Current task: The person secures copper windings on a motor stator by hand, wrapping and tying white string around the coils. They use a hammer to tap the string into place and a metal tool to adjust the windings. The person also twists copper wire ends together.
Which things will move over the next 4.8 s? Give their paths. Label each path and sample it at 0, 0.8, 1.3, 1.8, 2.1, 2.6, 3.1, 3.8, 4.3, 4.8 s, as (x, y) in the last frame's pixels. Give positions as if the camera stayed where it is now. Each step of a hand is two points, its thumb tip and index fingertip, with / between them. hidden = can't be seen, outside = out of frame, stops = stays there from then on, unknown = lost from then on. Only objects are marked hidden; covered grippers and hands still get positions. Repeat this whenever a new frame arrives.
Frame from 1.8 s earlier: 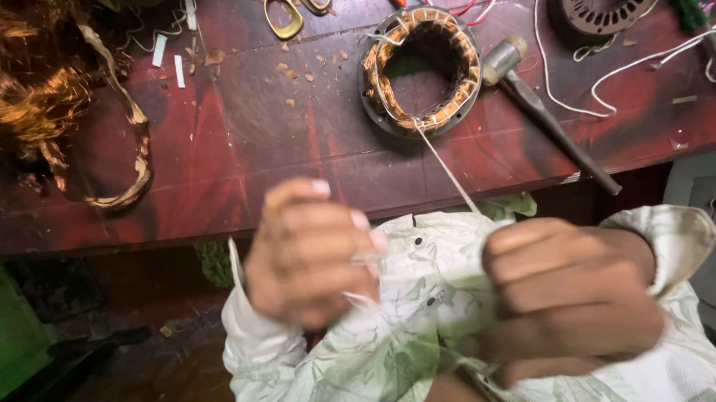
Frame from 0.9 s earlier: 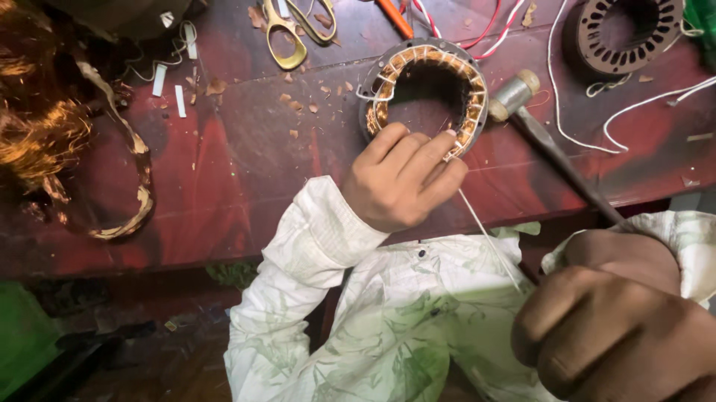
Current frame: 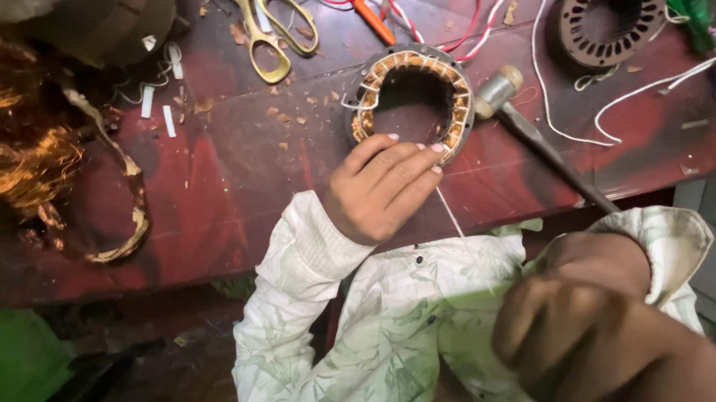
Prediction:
copper-wound motor stator: (411, 107) (407, 131) (410, 124) (406, 123) (406, 145) (404, 147) (406, 143) (388, 114) (391, 110) (400, 116)
white lacing string: (454, 221) (493, 270) (494, 254) (469, 199) (444, 210) (418, 219) (419, 203) (420, 182) (432, 200) (387, 166)
left hand: (422, 181)/(434, 165) (414, 198)/(420, 194) (407, 191)/(415, 192) (405, 203)/(414, 197) (399, 219)/(407, 210) (392, 223)/(404, 214) (397, 219)/(403, 214) (409, 203)/(419, 185) (423, 199)/(423, 190) (415, 204)/(417, 191)
right hand: (626, 392)/(646, 374) outside outside/(649, 395) (547, 170)/(534, 161) (476, 182)/(461, 176) (426, 245)/(433, 185) (424, 219)/(413, 180) (422, 182)/(405, 152) (416, 161)/(408, 149) (391, 288)/(376, 262)

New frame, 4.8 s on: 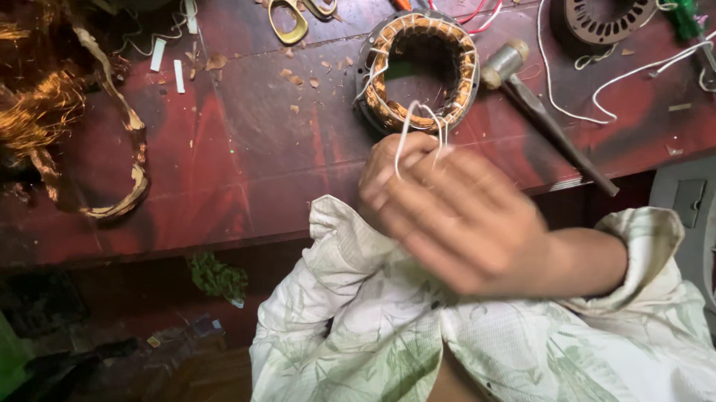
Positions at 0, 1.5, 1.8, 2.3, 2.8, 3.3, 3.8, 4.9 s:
copper-wound motor stator: (418, 74) (418, 74) (425, 75) (423, 50) (413, 80) (416, 75) (417, 71) (421, 82)
white lacing string: (415, 108) (428, 145) (429, 148) (460, 119) (416, 134) (383, 62) (405, 148) (372, 127)
left hand: (434, 158)/(438, 144) (420, 170)/(417, 164) (425, 176)/(420, 161) (467, 136)/(475, 135) (390, 161)/(399, 171) (375, 81)/(388, 102) (386, 188)/(394, 180) (413, 136)/(360, 87)
right hand: (416, 224)/(403, 196) (460, 211)/(446, 199) (444, 126)/(454, 113) (438, 124)/(455, 111) (432, 118)/(454, 113) (434, 117)/(457, 110) (467, 117)/(468, 112) (503, 176)/(501, 146)

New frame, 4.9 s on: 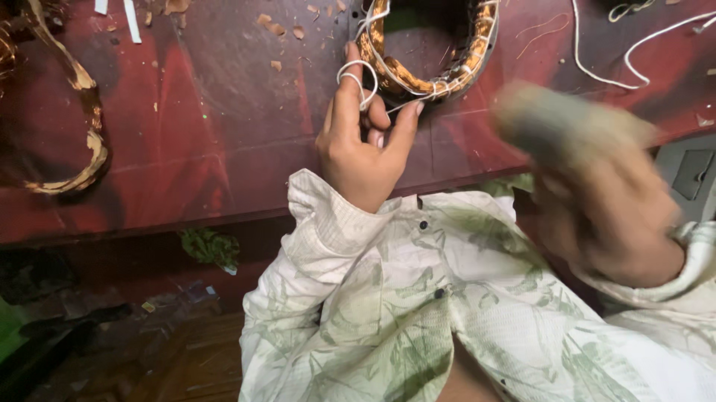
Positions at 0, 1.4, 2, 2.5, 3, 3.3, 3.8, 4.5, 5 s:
copper-wound motor stator: (425, 40) (438, 27) (442, 26) (442, 21) (443, 38) (438, 33) (436, 32) (448, 23) (464, 8)
white lacing string: (367, 95) (382, 83) (388, 93) (391, 85) (387, 90) (381, 82) (377, 87) (383, 86) (419, 120)
metal-handled mallet: (565, 140) hidden (551, 12) (525, 60) (502, 192) (493, 138) (513, 137) (536, 138) (618, 51)
left hand: (415, 106)/(353, 46) (441, 105)/(363, 39) (445, 110)/(369, 51) (455, 103)/(371, 42) (431, 120)/(370, 36) (409, 116)/(362, 39) (416, 119)/(364, 43) (432, 111)/(371, 37) (418, 211)/(421, 186)
right hand: (517, 154)/(519, 120) (564, 84)/(543, 30) (556, 90)/(524, 40) (537, 107)/(511, 53) (509, 194)/(477, 190) (502, 157)/(439, 166) (515, 159)/(459, 186) (535, 123)/(485, 152) (491, 142)/(478, 122)

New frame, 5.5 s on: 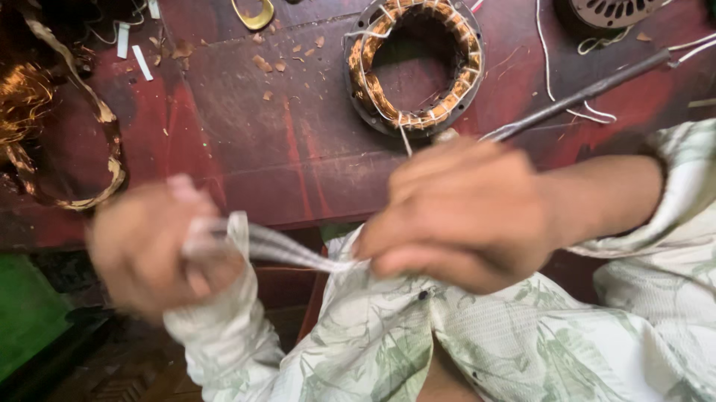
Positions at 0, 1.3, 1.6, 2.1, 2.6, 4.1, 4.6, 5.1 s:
copper-wound motor stator: (414, 67) (412, 61) (405, 60) (402, 64) (409, 69) (347, 18) (373, 30) (390, 53)
white lacing string: (302, 257) (577, 74) (496, 96) (468, 114) (468, 114) (396, 129) (412, 140) (426, 147)
left hand: (200, 207)/(200, 187) (447, 123)/(450, 113) (442, 122)/(443, 124) (441, 121)/(440, 126) (441, 125)/(445, 124) (358, 77)/(333, 75) (387, 104)/(383, 85) (414, 126)/(414, 114)
right hand: (374, 281)/(360, 259) outside/(622, 46) (482, 41)/(494, 45) (426, 37)/(459, 17) (409, 33)/(422, 15) (503, 211)/(501, 234) (467, 239)/(467, 244) (506, 291)/(493, 279)

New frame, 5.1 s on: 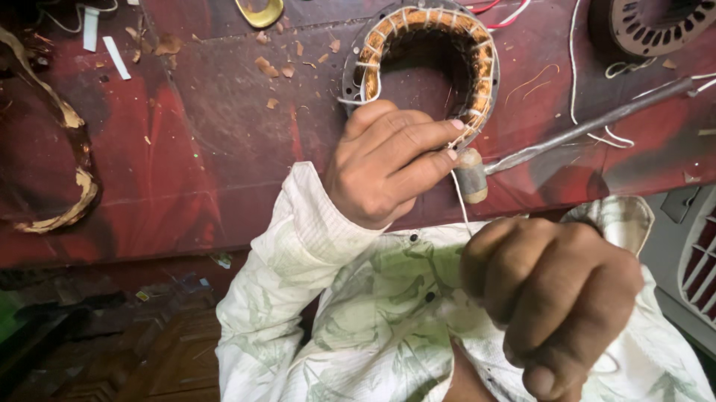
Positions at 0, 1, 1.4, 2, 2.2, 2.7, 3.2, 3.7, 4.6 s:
copper-wound motor stator: (423, 76) (429, 86) (449, 95) (479, 112) (479, 115) (478, 116) (477, 122) (479, 120) (432, 101)
white lacing string: (461, 201) (454, 209) (496, 195) (519, 192) (525, 193) (501, 193) (509, 187) (490, 190) (455, 197)
thin copper wire needle: hidden outside (543, 271) (532, 163) (543, 164) (522, 164) hidden hidden hidden
left hand: (440, 161)/(445, 152) (420, 160)/(430, 159) (437, 173)/(436, 168) (437, 201)/(452, 201) (431, 205)/(456, 203) (433, 203)/(452, 207) (429, 204)/(451, 209) (433, 204)/(446, 211) (427, 193)/(435, 192)
right hand: (558, 399)/(542, 382) (580, 393)/(546, 373) (574, 271)/(577, 251) (573, 184)/(588, 175) (578, 180)/(592, 174) (562, 170)/(557, 159) (543, 201)/(537, 171) (522, 171)/(528, 160) (451, 141)/(460, 121)

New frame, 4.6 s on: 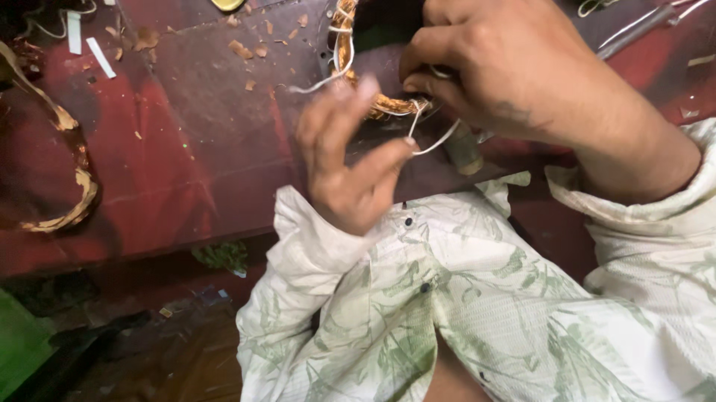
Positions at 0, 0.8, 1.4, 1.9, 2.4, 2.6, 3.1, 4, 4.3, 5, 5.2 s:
white lacing string: (431, 145) (366, 88) (415, 147) (395, 146) (407, 138) (398, 143) (401, 146) (380, 147) (375, 145) (391, 128) (392, 130)
thin copper wire needle: hidden hidden hidden (412, 116) (396, 126) (390, 129) (373, 139) hidden hidden (405, 150) hidden
left hand: (405, 148)/(410, 142) (418, 169)/(414, 146) (424, 176)/(410, 173) (399, 167)/(385, 162) (419, 177)/(401, 173) (418, 177)/(395, 170) (416, 177)/(394, 174) (406, 171)/(391, 165) (406, 169)/(395, 166) (389, 166)/(388, 157) (391, 166)/(387, 159)
right hand: (417, 88)/(423, 67) (386, 167)/(365, 121) (415, 156)/(396, 127) (426, 100)/(423, 91) (432, 112)/(434, 100) (401, 123)/(410, 104) (404, 125)/(403, 108) (411, 141)/(405, 123) (432, 160)/(396, 139) (418, 187)/(405, 171) (419, 183)/(402, 175)

